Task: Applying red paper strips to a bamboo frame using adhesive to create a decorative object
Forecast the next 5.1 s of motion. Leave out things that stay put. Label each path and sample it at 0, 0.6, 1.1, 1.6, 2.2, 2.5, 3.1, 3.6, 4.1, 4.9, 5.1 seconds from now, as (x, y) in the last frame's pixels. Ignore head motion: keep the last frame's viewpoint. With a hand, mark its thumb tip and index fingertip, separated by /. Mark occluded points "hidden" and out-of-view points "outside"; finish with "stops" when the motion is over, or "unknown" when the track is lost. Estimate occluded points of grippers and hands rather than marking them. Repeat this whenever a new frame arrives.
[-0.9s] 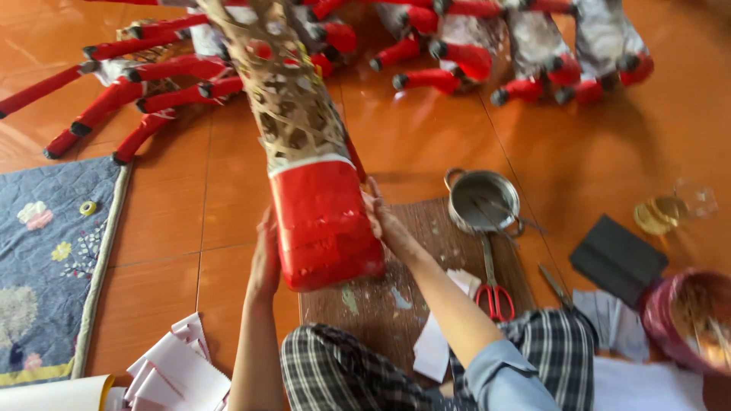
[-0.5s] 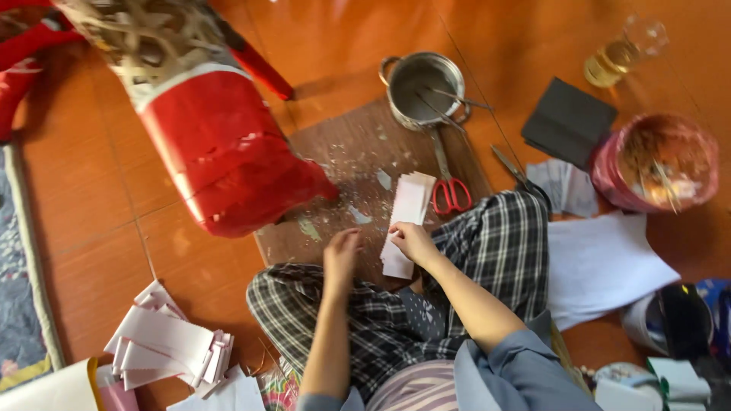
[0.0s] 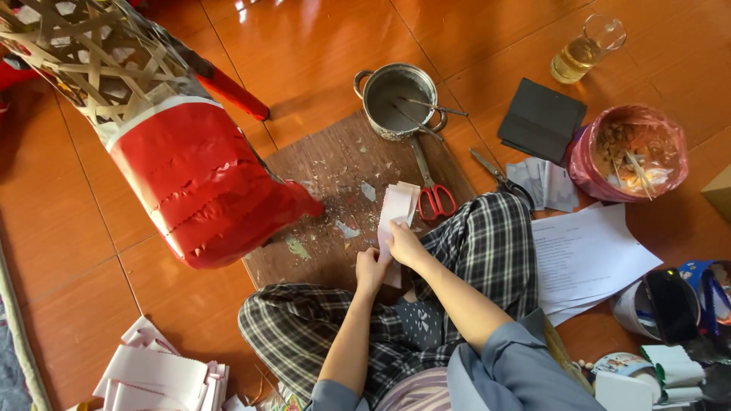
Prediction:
red paper strip with white back: (394, 223) (380, 212) (358, 206) (347, 216) (353, 214) (357, 216) (354, 222) (360, 221) (347, 219) (117, 135) (129, 133)
thin glue applicator stick: (419, 123) (408, 118) (384, 145) (383, 208) (382, 239) (400, 277) (350, 202) (371, 203) (369, 184) (364, 135) (362, 116)
left hand: (394, 258)/(383, 256) (362, 238)/(362, 233) (356, 241)/(351, 238) (348, 236)/(348, 235) (366, 241)/(366, 240) (361, 244)/(362, 243) (362, 255)/(354, 248) (362, 265)/(367, 251) (362, 250)/(358, 247) (19, 186)/(59, 183) (63, 169)/(87, 169)
right hand: (385, 240)/(390, 222) (416, 132)/(408, 119) (396, 168)/(387, 172) (393, 218)/(384, 209) (407, 260)/(395, 248) (419, 298)/(406, 284) (378, 229)/(361, 214) (377, 212)/(370, 198) (404, 195)/(398, 183) (215, 79)/(219, 83) (203, 90)/(210, 99)

